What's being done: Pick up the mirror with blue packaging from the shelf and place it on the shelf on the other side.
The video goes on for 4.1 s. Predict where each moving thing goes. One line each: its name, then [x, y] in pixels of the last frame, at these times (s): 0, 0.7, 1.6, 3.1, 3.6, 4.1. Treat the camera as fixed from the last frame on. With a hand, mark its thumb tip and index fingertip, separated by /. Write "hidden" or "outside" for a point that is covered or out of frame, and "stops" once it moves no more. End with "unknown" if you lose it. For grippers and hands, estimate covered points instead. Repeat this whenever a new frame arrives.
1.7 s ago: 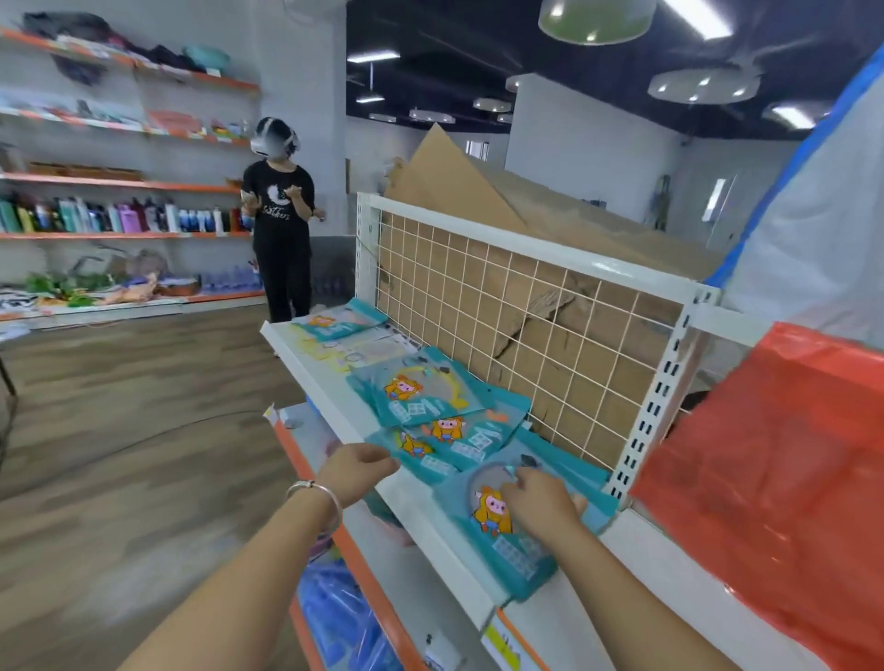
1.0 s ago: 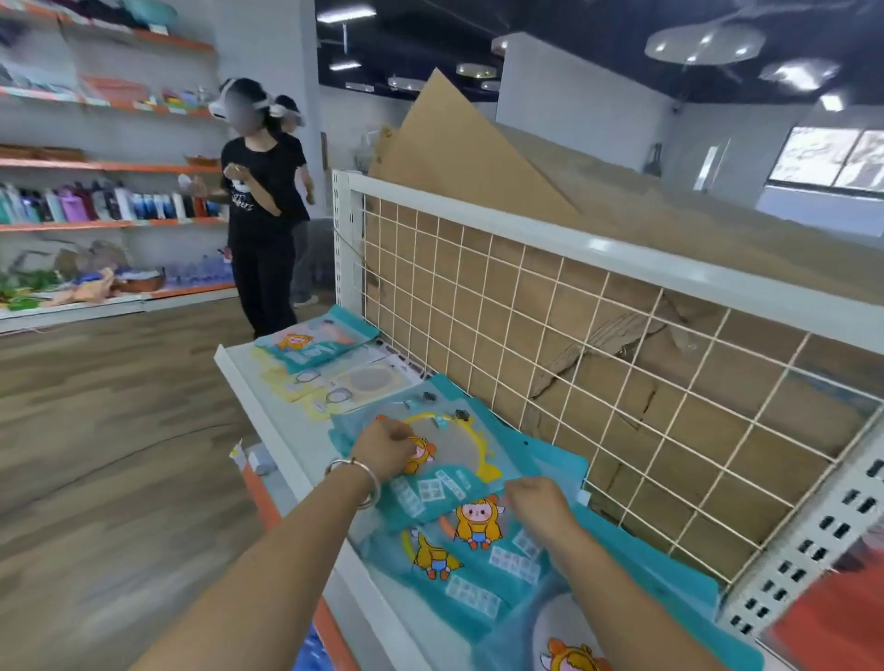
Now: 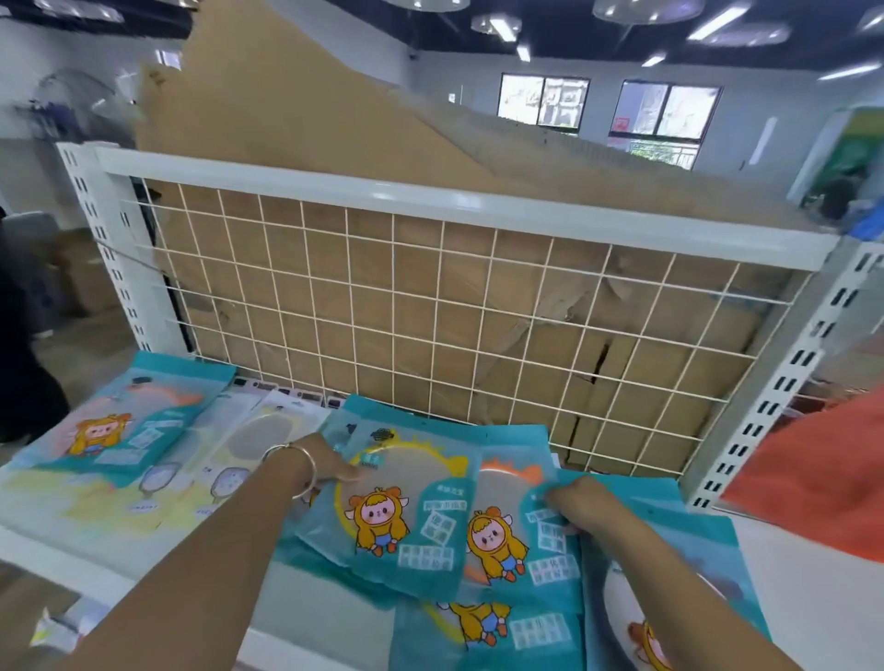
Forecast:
yellow mirror in blue packaging: [401, 501] [423, 508] [868, 487] outside outside outside
orange mirror in blue packaging: [518, 519] [543, 508] outside outside outside outside
left hand: [366, 472]/[333, 474] [374, 485]/[358, 480] [759, 475]/[757, 476] outside outside outside
right hand: [545, 496]/[551, 506] [538, 477]/[553, 492] outside unknown

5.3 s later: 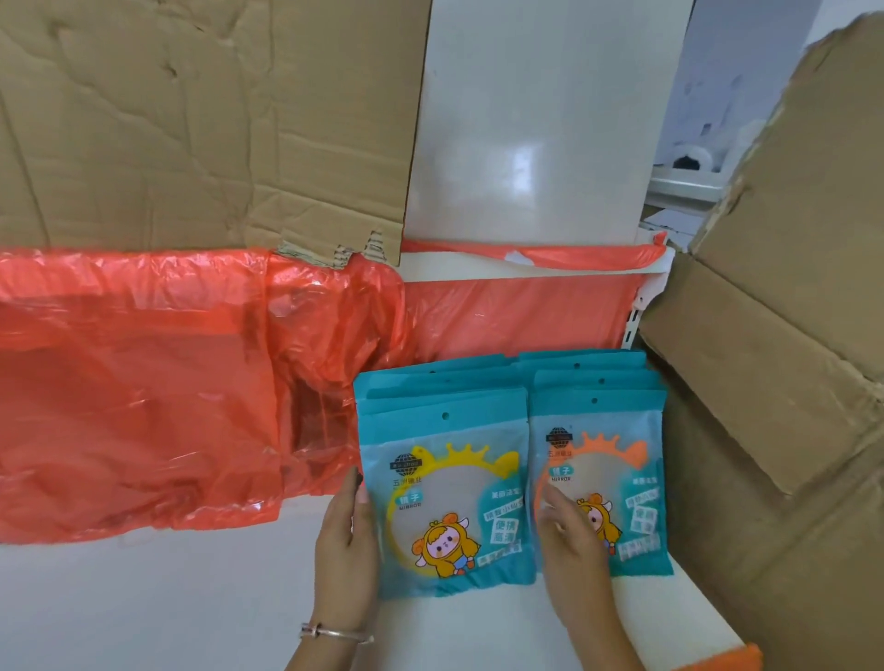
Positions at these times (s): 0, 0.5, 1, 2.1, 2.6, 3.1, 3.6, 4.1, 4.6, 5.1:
orange mirror in blue packaging: [602, 480] [602, 480] [602, 480] [594, 480] [598, 482] [604, 462] [602, 462] [605, 460] [612, 461] [630, 470]
left hand: [364, 486]/[363, 453] [377, 464]/[375, 433] [371, 453]/[381, 429] [379, 481]/[350, 448] [588, 541]/[572, 497] [593, 526]/[531, 480] [595, 546]/[522, 503] [603, 545]/[533, 493] [607, 561]/[548, 504] [434, 583]/[412, 518]
right hand: [541, 513]/[539, 481] [499, 506]/[509, 461] [488, 490]/[500, 455] [588, 561]/[596, 526] [615, 519]/[647, 489] [607, 505]/[637, 479] [602, 535]/[647, 472] [590, 533]/[645, 468] [619, 526]/[660, 478] [451, 543]/[432, 539]

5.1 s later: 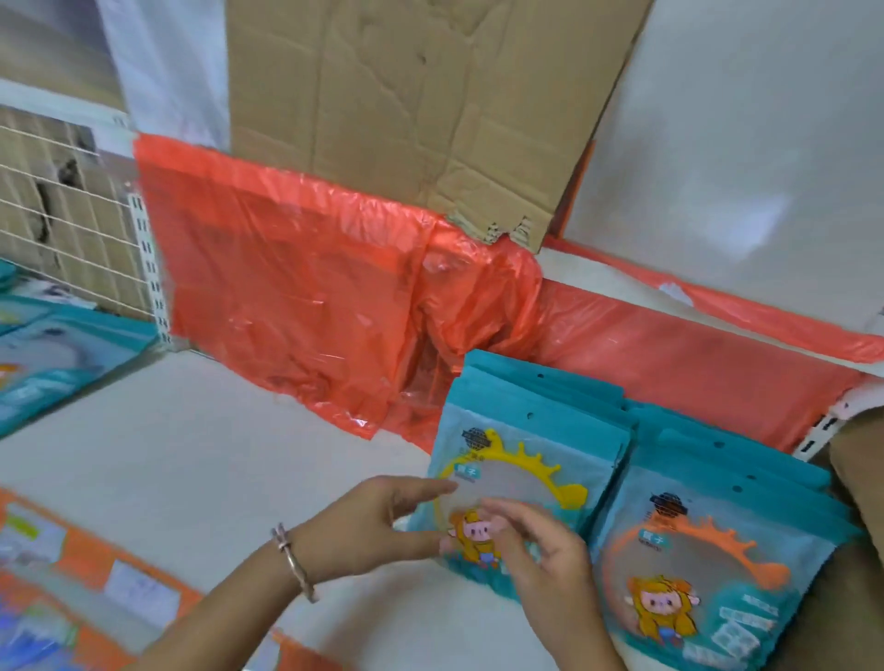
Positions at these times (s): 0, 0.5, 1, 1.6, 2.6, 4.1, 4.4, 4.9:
dark blue mirror in blue packaging: [62, 360] [62, 360] [62, 360] [46, 376] [20, 338] [339, 444] [412, 498] [513, 497]
dark blue mirror in blue packaging: hidden hidden hidden outside [38, 361] [222, 630] outside outside
left hand: [454, 546]/[463, 485] outside outside outside outside [216, 402]/[241, 403] [295, 455]/[308, 453] [429, 469]/[441, 464]
right hand: [484, 523]/[468, 505] outside/[61, 373] [25, 379]/[51, 383] [81, 346]/[108, 359] [110, 356]/[103, 360] outside outside outside

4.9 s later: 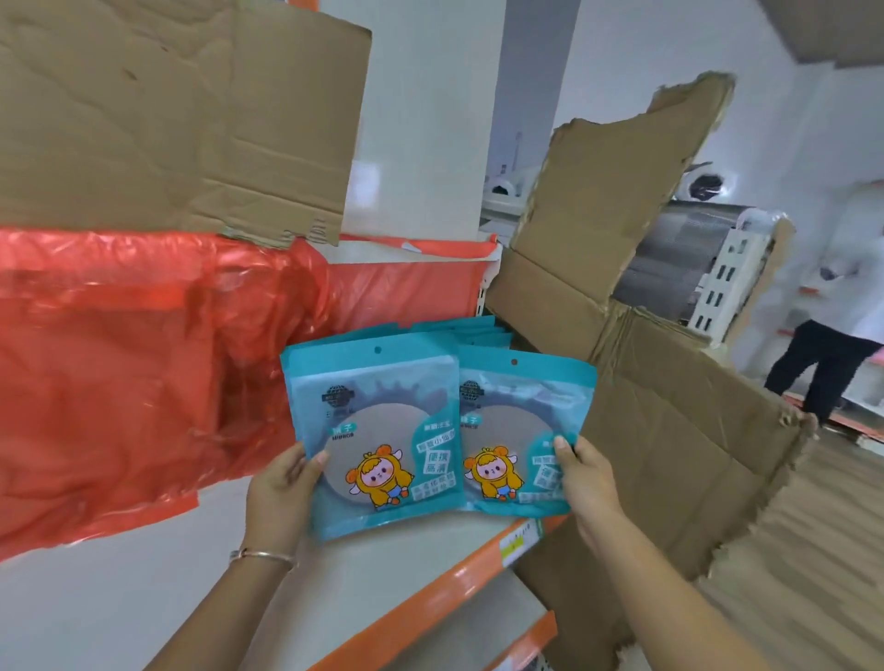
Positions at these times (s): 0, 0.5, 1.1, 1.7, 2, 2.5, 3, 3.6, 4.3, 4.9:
dark blue mirror in blue packaging: [377, 433] [392, 428] [381, 436] [382, 439] [382, 433] [378, 433] [376, 428] [388, 421] stops
dark blue mirror in blue packaging: [521, 432] [495, 406] [481, 408] [482, 406] [484, 406] [484, 406] [484, 406] [485, 405] [488, 397] [497, 383]
left hand: [325, 452]/[331, 441] [346, 454]/[341, 457] [336, 466]/[322, 456] [332, 471]/[308, 462] [330, 456]/[307, 449] [334, 451]/[324, 433] [334, 446]/[313, 432] [335, 452]/[308, 436] [343, 483]/[295, 466] [267, 490]/[173, 477]
right hand: [557, 436]/[543, 445] [523, 403]/[516, 407] [508, 396]/[505, 400] [503, 417]/[509, 396] [423, 455]/[420, 438] [414, 455]/[412, 444] [414, 454]/[411, 436] [461, 467]/[468, 463] [465, 462]/[462, 457] [322, 527]/[294, 515]

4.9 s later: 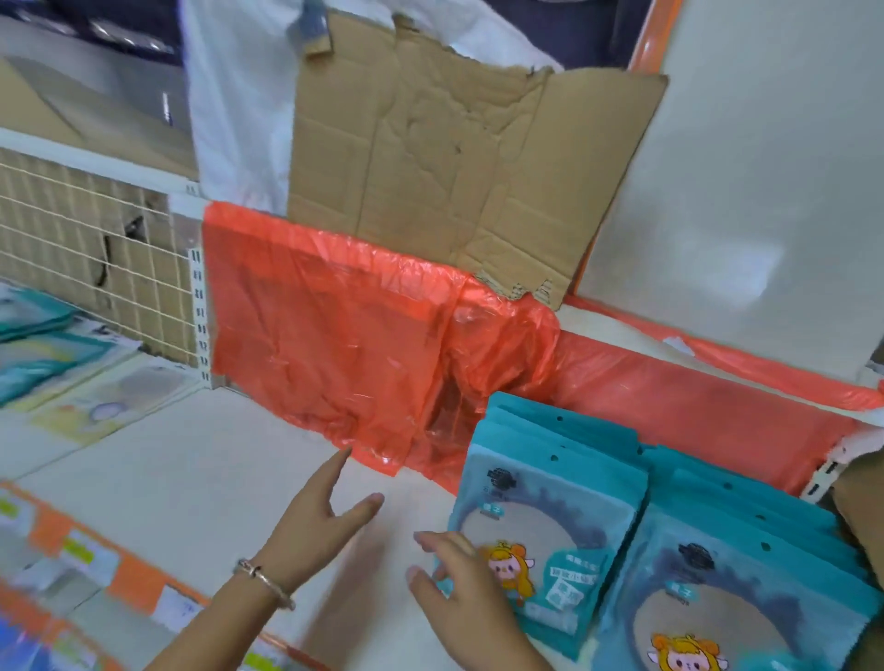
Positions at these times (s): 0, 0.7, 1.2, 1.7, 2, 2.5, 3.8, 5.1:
light blue mirror in blue packaging: [28, 310] [28, 310] [28, 310] [28, 310] outside [19, 352] [147, 355] [502, 547]
yellow mirror in blue packaging: [35, 362] [35, 362] [35, 362] [15, 384] [15, 385] [50, 376] [122, 357] outside
left hand: [384, 493]/[353, 436] outside outside outside outside outside [62, 321]/[70, 335] [425, 513]/[420, 531]
right hand: [400, 563]/[393, 532] outside/[25, 418] outside [48, 363]/[46, 366] [4, 363]/[78, 360] [55, 374]/[66, 377] [127, 371]/[102, 379] outside

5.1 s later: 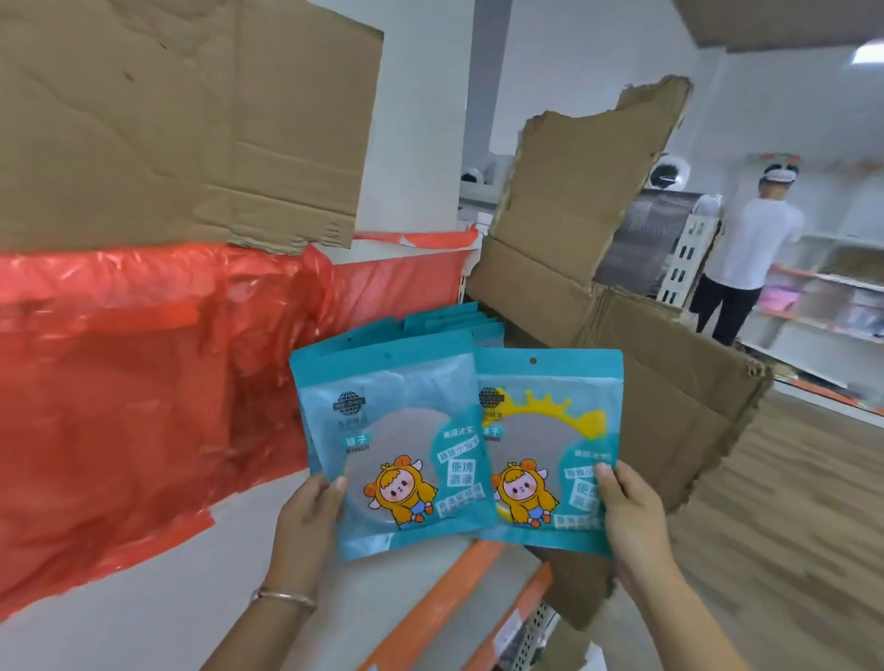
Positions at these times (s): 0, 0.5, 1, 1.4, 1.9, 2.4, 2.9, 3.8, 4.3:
light blue mirror in blue packaging: [398, 445] [387, 429] [386, 438] [389, 443] [392, 439] [406, 433] [406, 434] hidden hidden
yellow mirror in blue packaging: [550, 450] [506, 402] [477, 396] [473, 395] [480, 391] [480, 391] [480, 391] hidden hidden
left hand: [342, 481]/[351, 495] [345, 464]/[355, 458] [352, 479]/[352, 465] [356, 474]/[343, 486] [359, 483]/[337, 479] [365, 451]/[354, 427] [337, 504]/[276, 504] unknown
right hand: [601, 465]/[585, 479] [546, 411]/[533, 418] [508, 390]/[500, 396] [509, 389]/[503, 393] [469, 428]/[458, 408] [434, 454]/[420, 441] [406, 501]/[388, 463] unknown

